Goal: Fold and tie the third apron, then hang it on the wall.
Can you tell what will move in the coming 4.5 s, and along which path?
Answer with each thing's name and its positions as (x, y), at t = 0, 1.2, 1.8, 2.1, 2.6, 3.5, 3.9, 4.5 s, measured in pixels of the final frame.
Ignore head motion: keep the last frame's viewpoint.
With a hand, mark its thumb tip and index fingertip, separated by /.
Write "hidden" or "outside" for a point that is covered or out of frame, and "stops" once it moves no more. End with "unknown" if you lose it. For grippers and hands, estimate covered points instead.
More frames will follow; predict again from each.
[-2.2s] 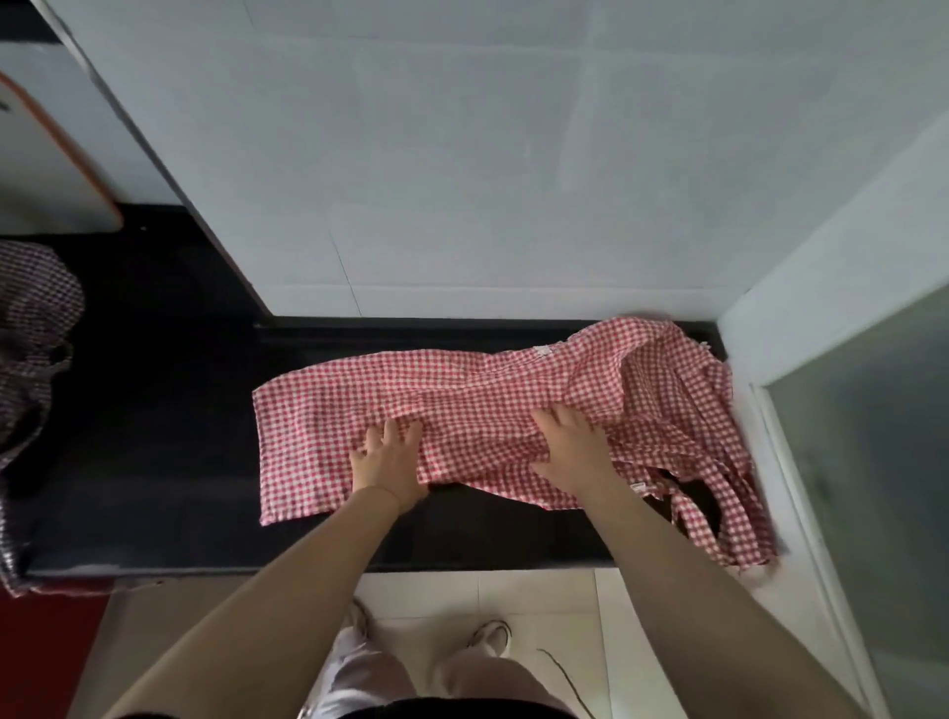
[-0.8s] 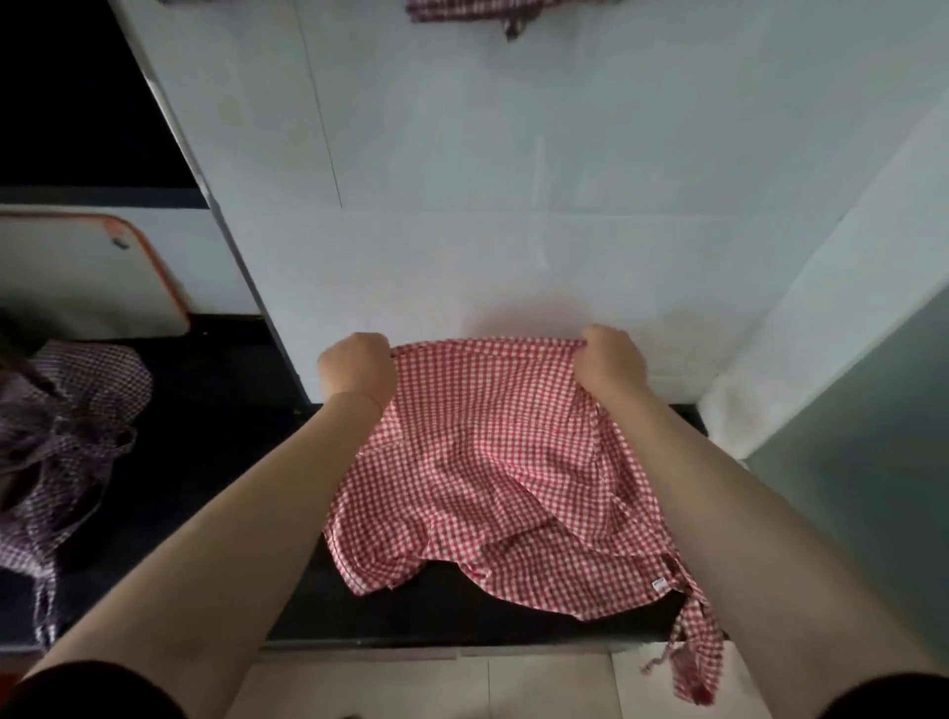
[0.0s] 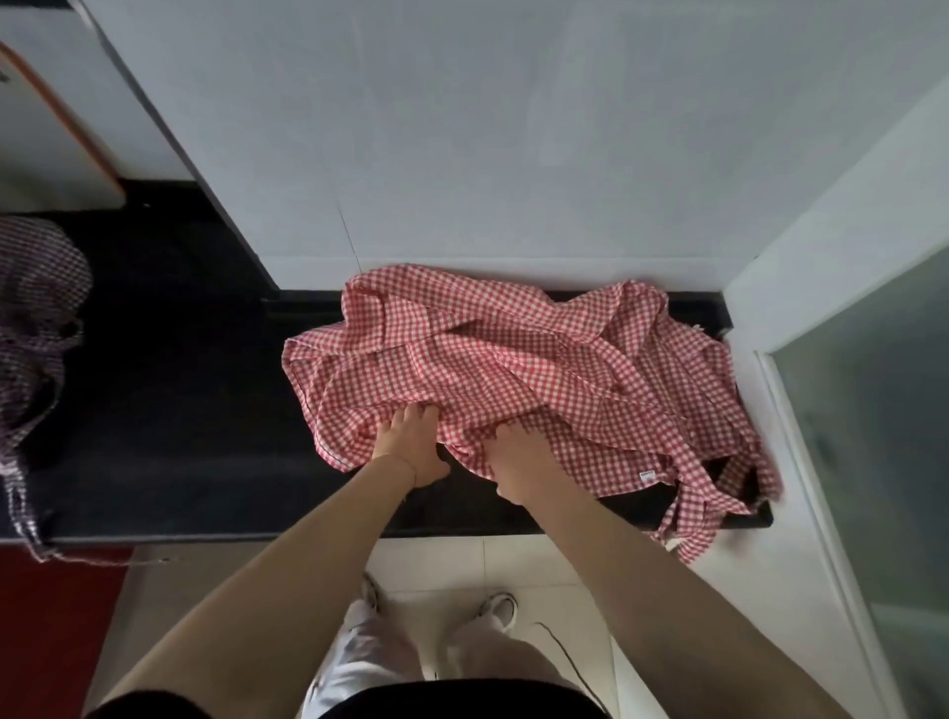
red and white gingham apron: (512, 383) (533, 341) (515, 358) (475, 361) (474, 457) (470, 421) (447, 419) (438, 404)
left hand: (443, 465)/(431, 408) (464, 312)/(464, 281) (380, 342)/(390, 337) (372, 341)/(366, 361) (366, 435)/(364, 433) (379, 373)/(366, 360) (368, 339)/(333, 318) (313, 302)/(331, 301)
right hand: (493, 470)/(491, 441) (555, 279)/(552, 280) (592, 373)/(592, 374) (604, 355)/(610, 369) (553, 423)/(590, 414) (508, 377)/(511, 359) (503, 328)/(506, 320) (545, 299)/(541, 294)

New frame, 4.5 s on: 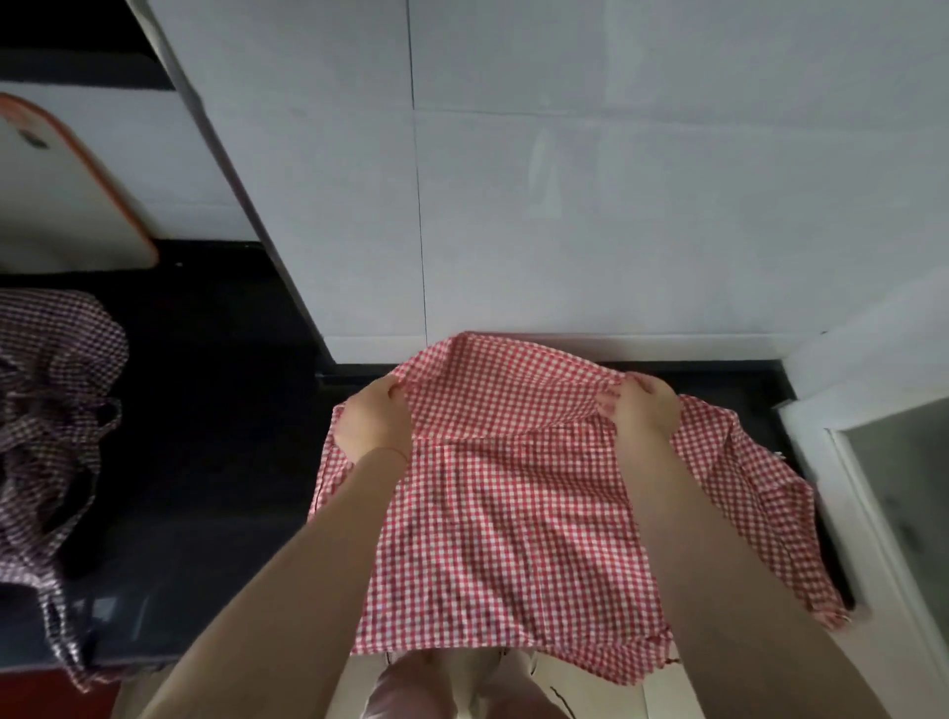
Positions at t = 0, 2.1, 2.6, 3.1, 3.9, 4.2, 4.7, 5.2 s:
red and white gingham apron: (519, 497) (566, 509) (533, 576) (525, 564) (538, 523) (536, 507) (536, 500) (531, 509)
left hand: (384, 387)/(399, 383) (317, 228)/(332, 210) (309, 475)/(333, 455) (297, 574)/(267, 576) (520, 500)/(481, 426) (501, 462)/(455, 399) (499, 524)/(444, 465) (426, 516)/(435, 472)
right hand: (625, 381)/(618, 374) (789, 199)/(807, 229) (672, 465)/(678, 465) (639, 560)/(663, 550) (649, 446)/(652, 427) (709, 389)/(715, 376) (544, 553)/(537, 463) (592, 499)/(584, 489)

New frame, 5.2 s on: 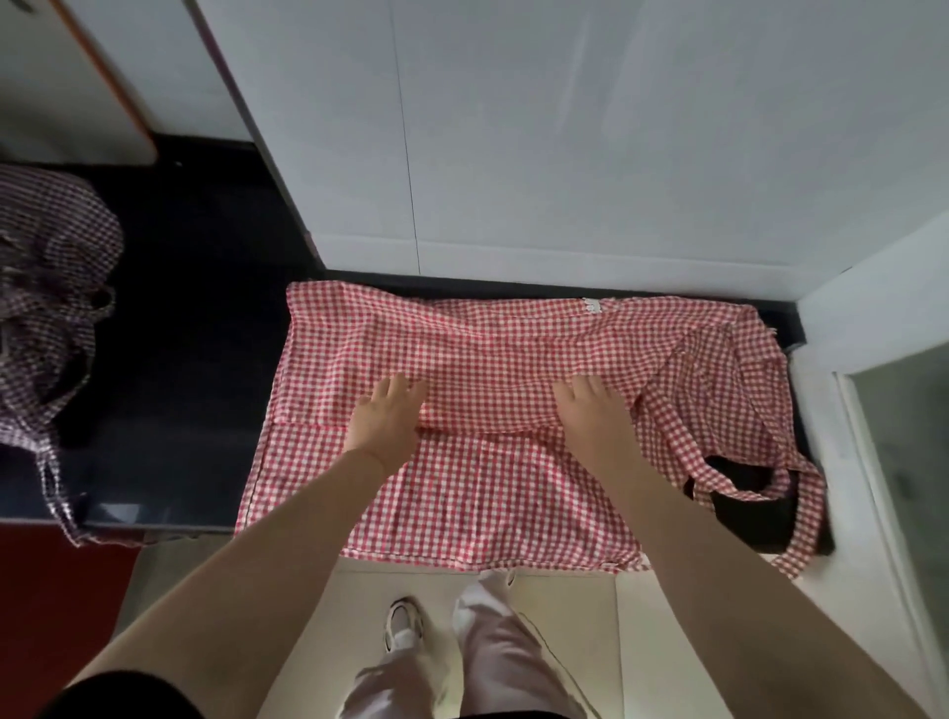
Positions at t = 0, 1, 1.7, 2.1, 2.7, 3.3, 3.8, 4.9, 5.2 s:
red and white gingham apron: (512, 427) (484, 482) (499, 439) (507, 409) (503, 395) (476, 422) (475, 421) (473, 430) (470, 434)
left hand: (406, 424)/(418, 383) (342, 424)/(324, 467) (416, 497)/(406, 429) (426, 430)/(407, 394) (280, 433)/(257, 414) (276, 480)/(261, 490) (259, 486)/(252, 479) (254, 484)/(260, 512) (258, 490)/(263, 499)
right hand: (576, 424)/(568, 412) (579, 427)/(593, 470) (508, 499)/(543, 438) (527, 424)/(545, 390) (473, 429)/(466, 411) (391, 531)/(411, 456) (387, 525)/(412, 457) (436, 530)/(433, 542) (437, 521)/(431, 529)

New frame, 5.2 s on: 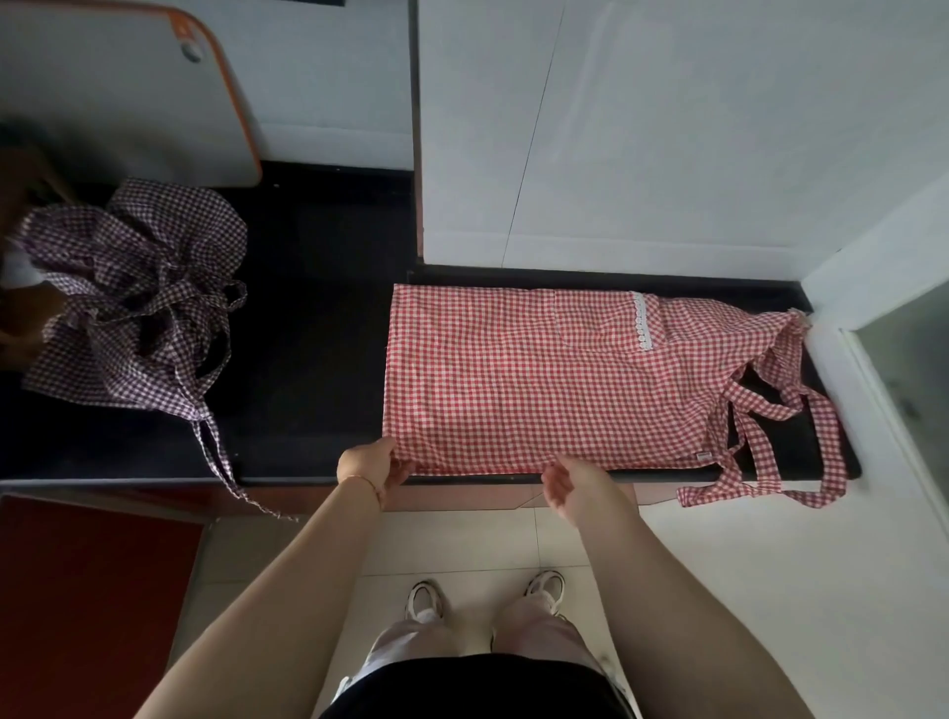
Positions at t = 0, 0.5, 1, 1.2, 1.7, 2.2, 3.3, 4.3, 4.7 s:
red and white gingham apron: (575, 381) (575, 386) (575, 379) (574, 380) (562, 381) (535, 384) (478, 375) (480, 366) (475, 373)
left hand: (394, 442)/(400, 449) (391, 449)/(390, 479) (466, 395)/(454, 363) (473, 411)/(452, 370) (457, 408)/(438, 374) (429, 380)/(399, 349) (523, 354)/(460, 344) (589, 367)/(551, 320) (572, 381)/(535, 341)
right hand: (549, 458)/(544, 466) (560, 473)/(559, 475) (552, 414)/(562, 398) (485, 409)/(486, 377) (595, 403)/(617, 385) (580, 388)/(591, 365) (714, 360)/(717, 369) (778, 381)/(786, 383) (679, 367)/(693, 377)

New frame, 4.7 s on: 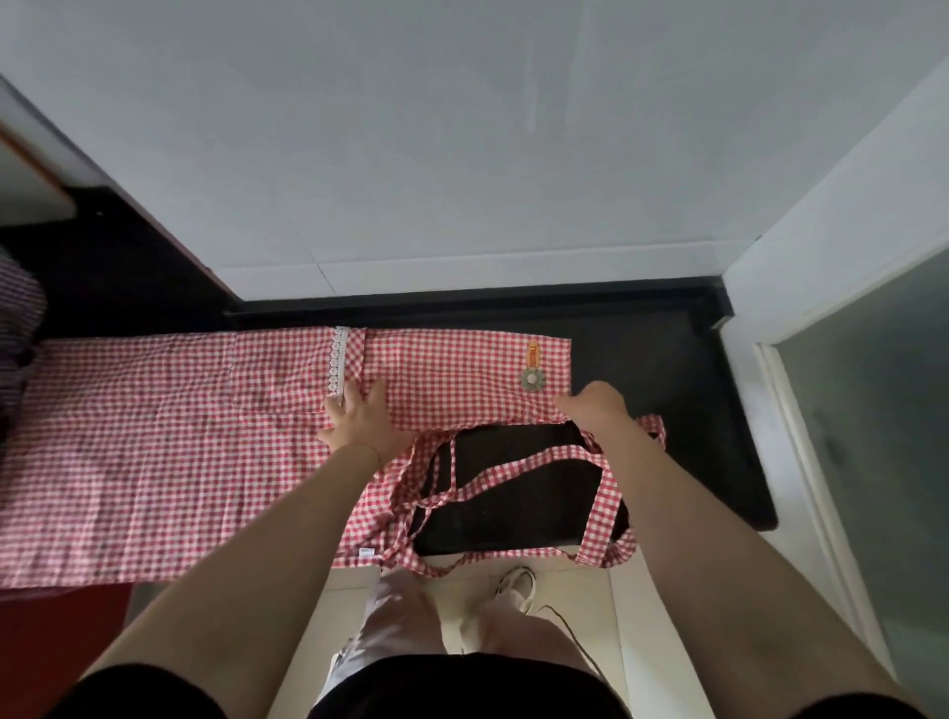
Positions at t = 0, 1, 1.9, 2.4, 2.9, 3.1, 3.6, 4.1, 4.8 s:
red and white gingham apron: (282, 437) (308, 431) (290, 436) (294, 434) (288, 439) (296, 438) stops
left hand: (418, 429)/(379, 381) (415, 470)/(376, 400) (391, 510)/(396, 418) (401, 537)/(413, 443) (418, 480)/(419, 489) (414, 492)/(423, 496) (412, 520)/(413, 519) (408, 512)/(430, 509) (403, 527)/(408, 526)
right hand: (553, 401)/(576, 409) (427, 464)/(433, 459) (529, 470)/(537, 453) (442, 532)/(456, 524) (444, 502)/(442, 518) (450, 521)/(447, 505) (462, 547)/(480, 580) (463, 548)/(470, 567) (462, 498)/(468, 483)

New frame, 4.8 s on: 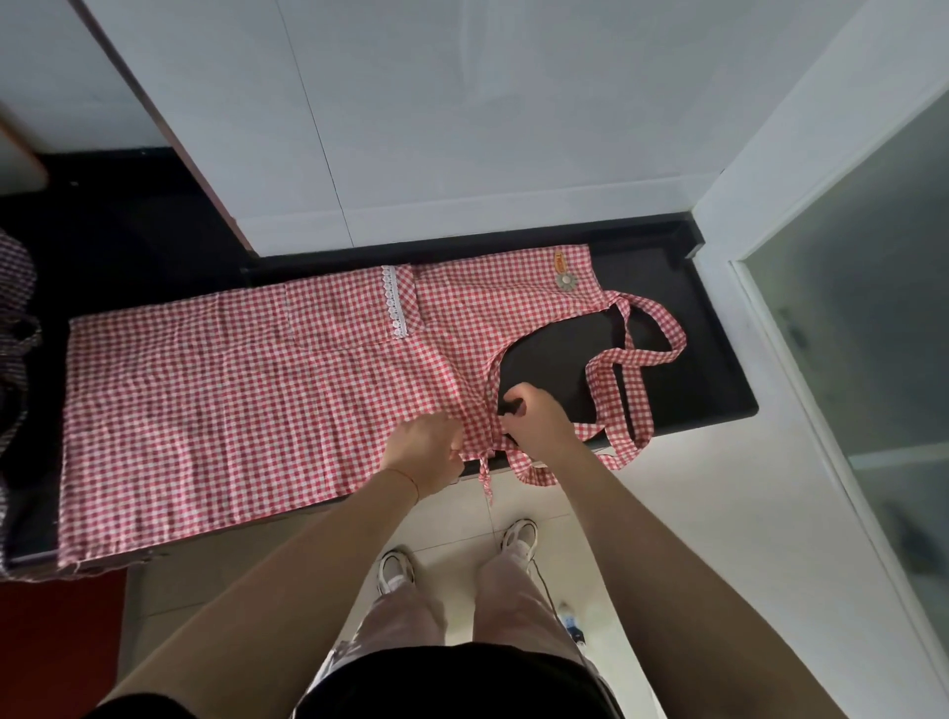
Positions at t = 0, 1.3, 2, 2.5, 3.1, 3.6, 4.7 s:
red and white gingham apron: (341, 383) (351, 371) (355, 370) (391, 365) (422, 358) (429, 353) (417, 383)
left hand: (454, 445)/(459, 444) (437, 444)/(393, 360) (460, 371)/(445, 330) (530, 371)/(502, 317) (546, 358)/(522, 310) (508, 323)/(472, 284) (374, 496)/(363, 429)
right hand: (504, 414)/(505, 403) (464, 338)/(471, 317) (486, 358)/(480, 328) (618, 285)/(624, 279) (587, 248)/(586, 249) (529, 297)/(525, 269) (447, 504)/(438, 460)

